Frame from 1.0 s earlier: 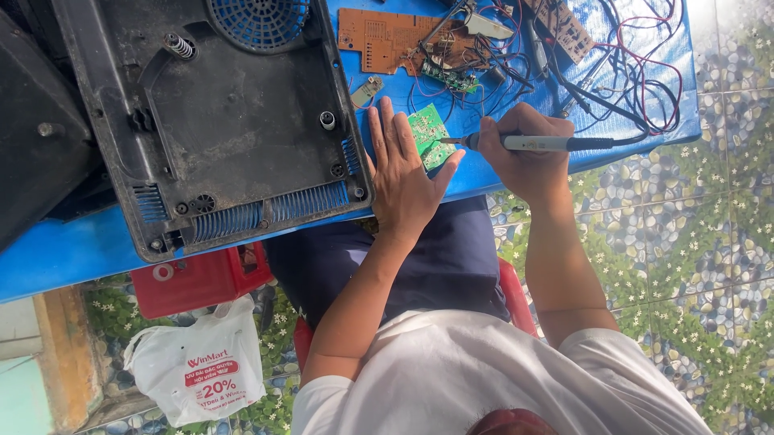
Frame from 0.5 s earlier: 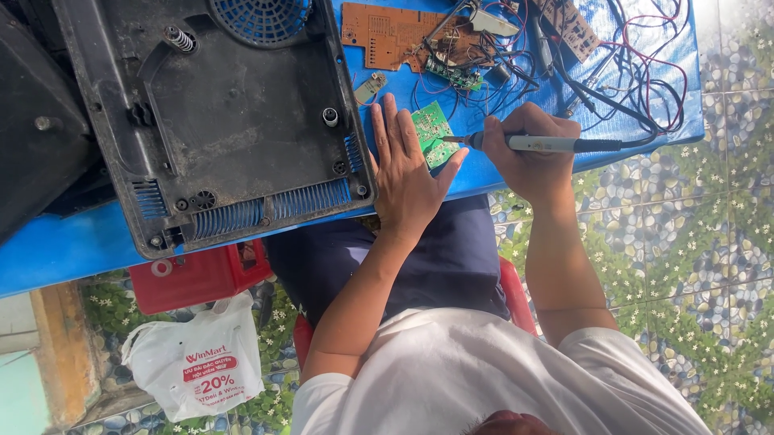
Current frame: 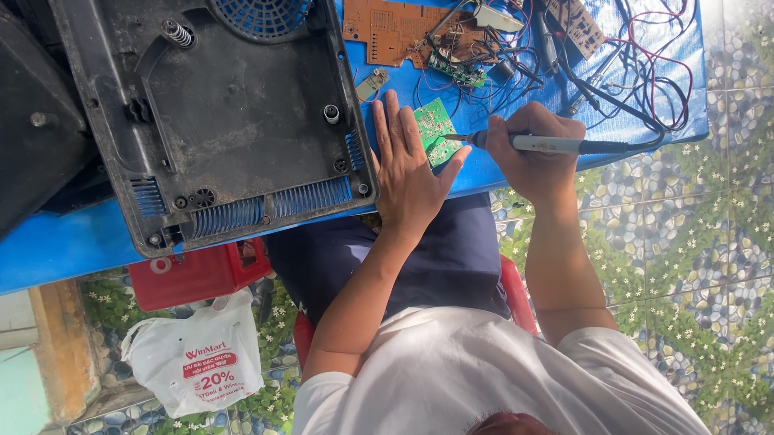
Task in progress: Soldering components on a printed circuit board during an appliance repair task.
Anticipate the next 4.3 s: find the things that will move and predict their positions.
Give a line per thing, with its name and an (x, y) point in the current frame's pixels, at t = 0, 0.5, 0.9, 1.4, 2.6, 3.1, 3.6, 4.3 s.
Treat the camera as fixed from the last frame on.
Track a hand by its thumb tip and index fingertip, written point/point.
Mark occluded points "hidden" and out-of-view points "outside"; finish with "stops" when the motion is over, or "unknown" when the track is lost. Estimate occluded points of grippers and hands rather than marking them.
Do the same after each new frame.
grey soldering iron: (541, 144) (539, 142) (539, 142) (540, 141) (539, 141) (540, 143) (540, 144) (584, 95)
right hand: (497, 113)/(509, 142) (496, 111)/(509, 140) (498, 112)/(509, 139) (498, 113)/(509, 141) (495, 114)/(504, 138) (493, 116)/(504, 140) (495, 114)/(506, 140) (564, 69)/(564, 97)

